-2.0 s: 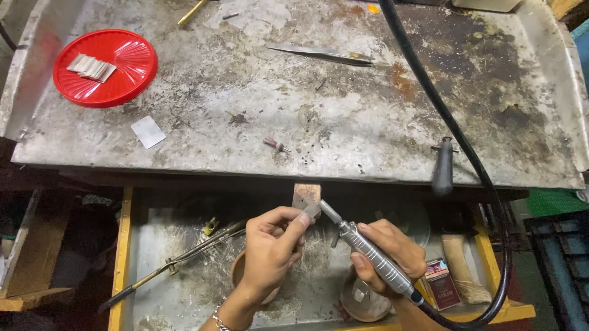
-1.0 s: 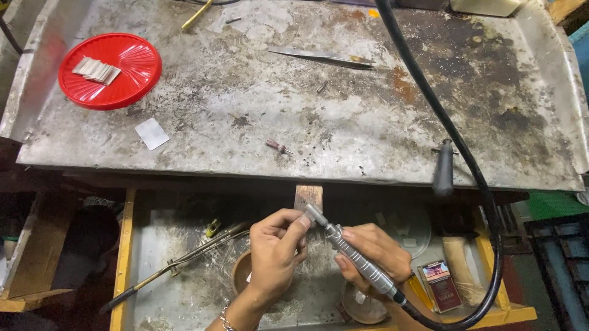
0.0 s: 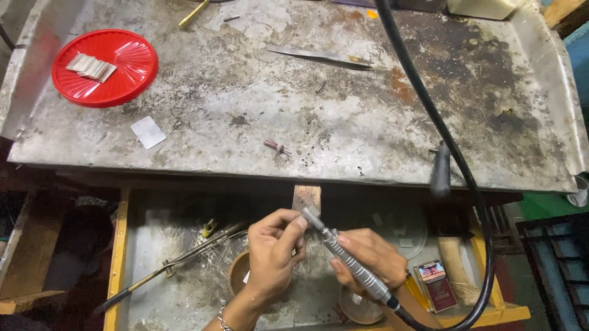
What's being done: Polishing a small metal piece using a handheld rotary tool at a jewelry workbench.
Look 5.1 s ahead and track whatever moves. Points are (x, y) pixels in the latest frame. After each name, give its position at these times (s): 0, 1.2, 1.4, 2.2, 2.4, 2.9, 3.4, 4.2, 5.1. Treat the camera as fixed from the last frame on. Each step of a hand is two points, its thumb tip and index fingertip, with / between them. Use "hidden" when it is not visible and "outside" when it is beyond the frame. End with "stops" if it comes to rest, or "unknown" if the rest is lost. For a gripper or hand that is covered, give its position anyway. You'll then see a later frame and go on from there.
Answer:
right hand: (333, 263)/(340, 241) (337, 266)/(343, 242) (335, 260)/(342, 244) (347, 262)/(355, 241) (347, 260)/(355, 239) (334, 259)/(341, 237) (332, 262)/(339, 242) (340, 267)/(350, 244) (341, 260)/(348, 244)

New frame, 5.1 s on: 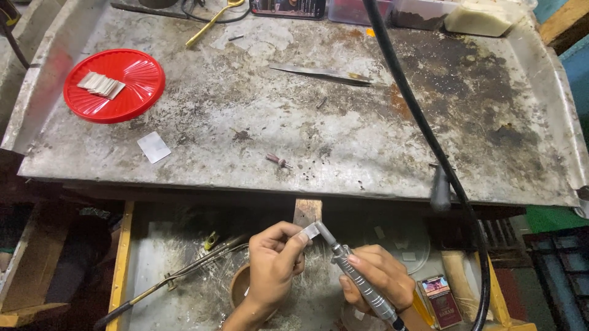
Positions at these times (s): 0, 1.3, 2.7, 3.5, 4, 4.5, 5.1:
silver rotary tool handpiece: (360, 279) (365, 274) (352, 278) (352, 275) (345, 278) (351, 274) (346, 275)
right hand: (343, 275)/(349, 259) (350, 273)/(360, 247) (337, 278)/(344, 258) (332, 271)/(343, 250) (326, 274)/(334, 253) (333, 268)/(342, 250) (327, 271)/(337, 252)

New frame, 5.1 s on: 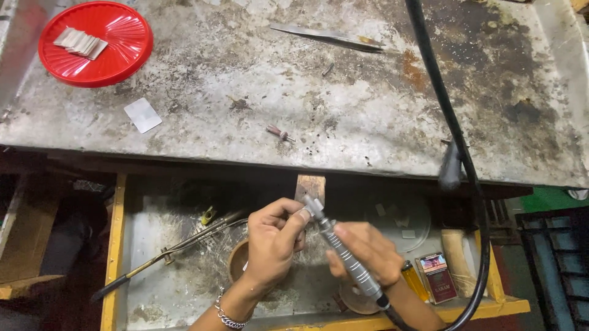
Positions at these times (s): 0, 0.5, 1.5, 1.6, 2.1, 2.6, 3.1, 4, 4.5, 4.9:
silver rotary tool handpiece: (347, 254) (362, 255) (351, 254) (351, 254) (351, 254) (352, 253) (350, 253) (353, 249) (388, 246) (381, 251)
small rectangular metal piece: (313, 207) (312, 207) (311, 208) (311, 208) (312, 208) (311, 210) (310, 209) (312, 208) (321, 225) (340, 245)
left hand: (307, 212)/(310, 220) (308, 208)/(310, 220) (307, 210)/(306, 222) (306, 210)/(307, 223) (306, 210)/(305, 222) (306, 211)/(308, 221) (306, 210)/(307, 223) (306, 212)/(307, 222) (315, 227)/(316, 238) (333, 247)/(330, 256)
right hand: (327, 250)/(340, 231) (345, 252)/(355, 230) (335, 249)/(343, 232) (333, 252)/(342, 234) (334, 250)/(342, 234) (334, 254)/(344, 232) (332, 254)/(343, 231) (329, 252)/(342, 232) (368, 248)/(372, 243) (348, 270)/(364, 252)

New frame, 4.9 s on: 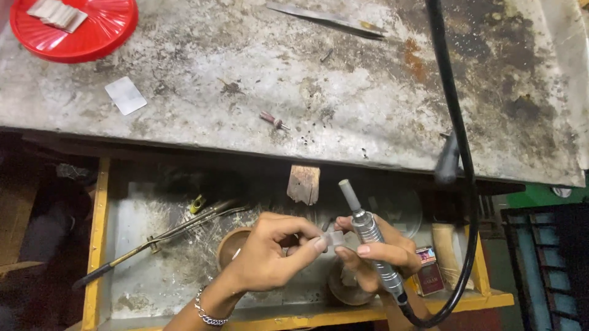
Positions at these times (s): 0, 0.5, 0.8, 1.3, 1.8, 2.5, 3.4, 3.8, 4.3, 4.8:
silver rotary tool handpiece: (375, 246) (378, 255) (377, 255) (373, 249) (371, 244) (362, 246) (352, 249) stops
small rectangular metal piece: (334, 239) (334, 242) (335, 239) (334, 237) (334, 231) (311, 203) stops
left hand: (326, 240)/(323, 250) (307, 230)/(309, 220) (323, 230)/(321, 223) (325, 233)/(324, 226) (328, 237)/(330, 236) (307, 208)/(306, 220) (304, 209)/(313, 213) stops
right hand: (341, 264)/(359, 247) (362, 264)/(354, 238) (344, 258)/(361, 253) (338, 250)/(353, 248) (340, 243)/(352, 245) (345, 246)/(350, 231) (335, 248)/(338, 229) (336, 249)/(340, 228) (339, 248)/(344, 227) (340, 247)/(346, 231)

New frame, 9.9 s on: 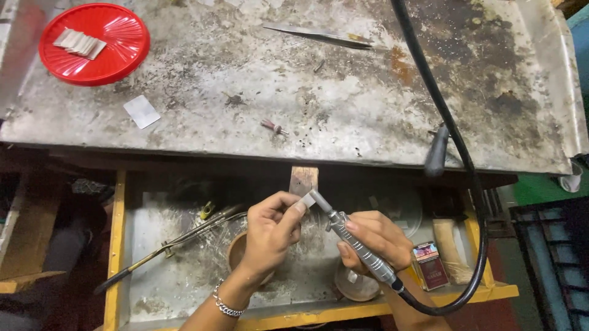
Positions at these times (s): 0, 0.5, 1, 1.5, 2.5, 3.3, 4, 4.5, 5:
silver rotary tool handpiece: (357, 243) (363, 241) (342, 242) (348, 238) (363, 234) (372, 230) (354, 237) stops
small rectangular metal piece: (308, 200) (307, 199) (307, 199) (307, 199) (327, 222) (320, 206) (313, 199) stops
left hand: (302, 203)/(306, 213) (300, 203)/(304, 213) (301, 203)/(306, 211) (302, 203)/(307, 211) (328, 225)/(322, 212) (315, 214)/(318, 220) (308, 205)/(310, 210) stops
right hand: (340, 244)/(345, 225) (342, 242)/(349, 221) (327, 236)/(332, 222) (329, 234)/(337, 220) (336, 232)/(342, 232) (346, 231)/(354, 229) (338, 240)/(341, 218) (342, 237)/(346, 218) (342, 242)/(346, 218)

